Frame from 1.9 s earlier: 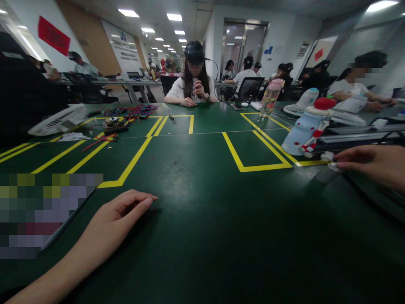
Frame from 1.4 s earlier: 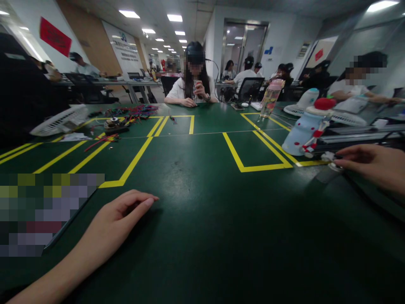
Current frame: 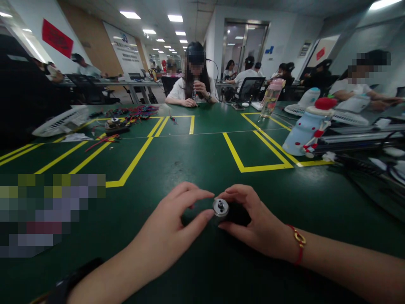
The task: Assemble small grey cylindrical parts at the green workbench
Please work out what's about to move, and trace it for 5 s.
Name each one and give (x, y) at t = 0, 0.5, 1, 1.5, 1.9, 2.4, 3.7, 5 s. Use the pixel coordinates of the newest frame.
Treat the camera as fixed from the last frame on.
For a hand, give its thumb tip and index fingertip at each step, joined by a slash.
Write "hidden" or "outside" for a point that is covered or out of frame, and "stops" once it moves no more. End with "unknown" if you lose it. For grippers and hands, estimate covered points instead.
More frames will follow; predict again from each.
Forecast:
grey metal cylindrical motor: (221, 209) (228, 210) (318, 170) (322, 174) (322, 174) (322, 174) (227, 208) (307, 172)
small black pinion gear: (221, 206) (219, 220) (215, 220) (215, 220) (311, 154) (332, 161) hidden (217, 222)
left hand: (210, 210)/(215, 199) (214, 222)/(217, 217) (149, 203)/(154, 200) (151, 201)/(152, 201) (153, 202)/(154, 203) (152, 204)/(152, 204) (152, 206)/(153, 206) (165, 203)/(168, 196)
right hand: (224, 228)/(225, 193) (228, 225)/(224, 205) (308, 173)/(317, 162) (220, 230)/(213, 211) (314, 156)/(313, 154) (335, 159)/(338, 161) (234, 224)/(232, 201) (299, 174)/(307, 163)

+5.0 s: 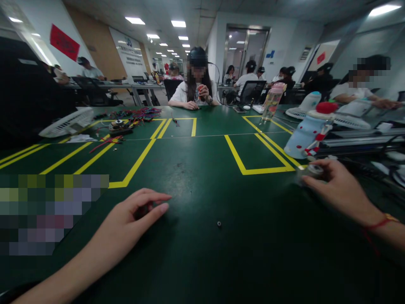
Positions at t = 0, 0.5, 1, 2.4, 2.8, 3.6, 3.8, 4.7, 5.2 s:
grey metal cylindrical motor: (309, 175) (326, 178) (326, 178) (314, 176) (222, 211) (235, 206) (274, 179) (333, 178) (333, 178)
small black pinion gear: (219, 224) (219, 224) (316, 159) hidden hidden (222, 222) (219, 222) (244, 193) hidden
left hand: (169, 204)/(171, 198) (158, 203)/(159, 201) (159, 205)/(159, 202) (160, 205)/(161, 204) (160, 205)/(161, 204) (219, 225)/(222, 223) (207, 220)/(213, 208) (160, 209)/(162, 204) (162, 210)/(165, 206)
right hand: (301, 177)/(310, 167) (248, 215)/(243, 190) (321, 161)/(320, 160) (309, 180)/(319, 169) (223, 230)/(222, 213) (233, 213)/(235, 196) (269, 185)/(277, 171) (250, 195)/(246, 192) (336, 165)/(338, 166)

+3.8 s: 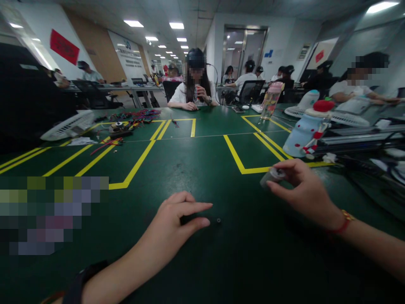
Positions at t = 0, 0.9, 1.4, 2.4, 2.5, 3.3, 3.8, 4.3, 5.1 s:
grey metal cylindrical motor: (272, 177) (330, 175) (330, 175) (319, 171) (288, 172) (224, 211) (258, 186) (323, 176) (323, 176)
small black pinion gear: (218, 220) (243, 191) hidden hidden hidden (224, 207) (217, 222) (217, 222) (329, 165)
left hand: (207, 219)/(213, 207) (160, 208)/(162, 204) (162, 210)/(165, 206) (164, 212)/(166, 207) (163, 212)/(165, 207) (222, 204)/(224, 204) (208, 225)/(210, 209) (156, 209)/(158, 204) (161, 213)/(161, 210)
right hand: (268, 183)/(275, 169) (248, 194)/(244, 190) (334, 163)/(336, 164) (315, 172)/(328, 164) (289, 180)/(296, 165) (225, 228)/(226, 196) (254, 194)/(256, 175) (297, 179)/(311, 156) (332, 167)/(333, 164)

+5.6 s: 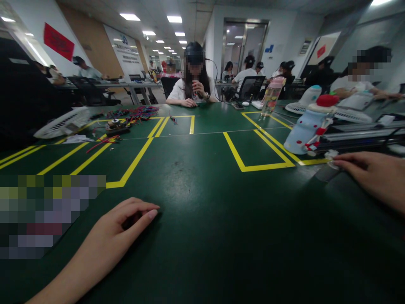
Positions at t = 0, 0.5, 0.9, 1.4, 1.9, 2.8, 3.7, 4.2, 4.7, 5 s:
grey metal cylindrical motor: (326, 172) (326, 172) (329, 170) (224, 211) (223, 211) (337, 172) (334, 173) (334, 173) (319, 173) (309, 174)
small black pinion gear: (333, 160) hidden hidden hidden (227, 204) (219, 222) (336, 158) (345, 162) (306, 177) (278, 188)
left hand: (158, 211)/(158, 209) (157, 213)/(159, 209) (157, 214)/(158, 209) (157, 213)/(158, 208) (227, 208)/(231, 205) (149, 204)/(154, 197) (153, 202)/(156, 204) stops
right hand: (337, 161)/(337, 161) (334, 163)/(337, 160) (323, 179)/(338, 163) (232, 226)/(224, 204) (226, 231)/(225, 186) (325, 174)/(337, 163) (337, 159)/(336, 158) (347, 164)/(352, 166) unknown

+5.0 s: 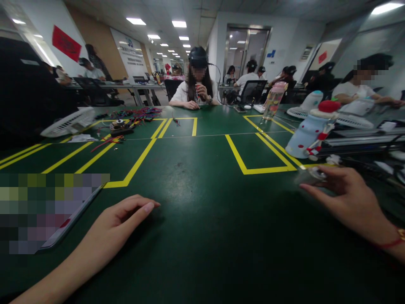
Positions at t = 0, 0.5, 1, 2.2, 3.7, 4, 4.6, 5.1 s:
grey metal cylindrical motor: (310, 177) (223, 217) (226, 212) hidden (324, 173) (233, 208) (225, 212) (239, 206)
small black pinion gear: (279, 191) (222, 211) (227, 208) (222, 222) hidden hidden (226, 207) (222, 221)
left hand: (156, 203)/(159, 207) (167, 205)/(169, 204) (228, 211)/(233, 207) (147, 205)/(149, 205) (148, 212)/(150, 212) (150, 212)/(152, 213) (223, 208)/(229, 206) (218, 224)/(224, 217)
right hand: (305, 188)/(315, 171) (227, 239)/(220, 202) (228, 230)/(229, 197) (286, 186)/(294, 161) (315, 175)/(330, 165) (242, 220)/(241, 201) (227, 231)/(228, 197) (240, 215)/(236, 195)

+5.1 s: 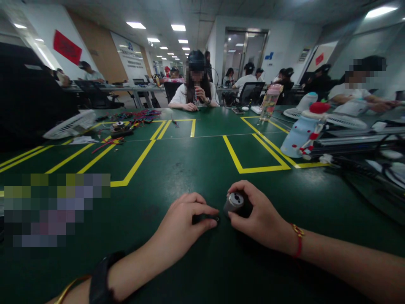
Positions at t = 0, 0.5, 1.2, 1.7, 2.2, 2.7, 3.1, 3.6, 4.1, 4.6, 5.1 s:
grey metal cylindrical motor: (234, 203) (319, 174) (318, 175) (317, 176) (318, 173) (224, 210) (303, 173) (310, 176) (310, 176) (310, 174) (220, 209)
small black pinion gear: (218, 219) (217, 219) (292, 162) (322, 164) hidden hidden hidden (313, 164) (319, 166) hidden hidden
left hand: (214, 221)/(219, 214) (142, 201)/(144, 197) (145, 203)/(147, 199) (145, 205)/(146, 200) (145, 206)/(147, 202) (145, 206)/(148, 202) (147, 205)/(149, 202) (146, 207)/(149, 203) stops
right hand: (235, 211)/(231, 193) (307, 175)/(316, 162) (294, 168)/(291, 164) (322, 170)/(324, 164) (308, 181)/(321, 166) (225, 231)/(222, 204) (292, 182)/(304, 165) (315, 169)/(318, 166) (320, 169)/(325, 167) (304, 181)/(315, 167) (223, 223)/(221, 206)

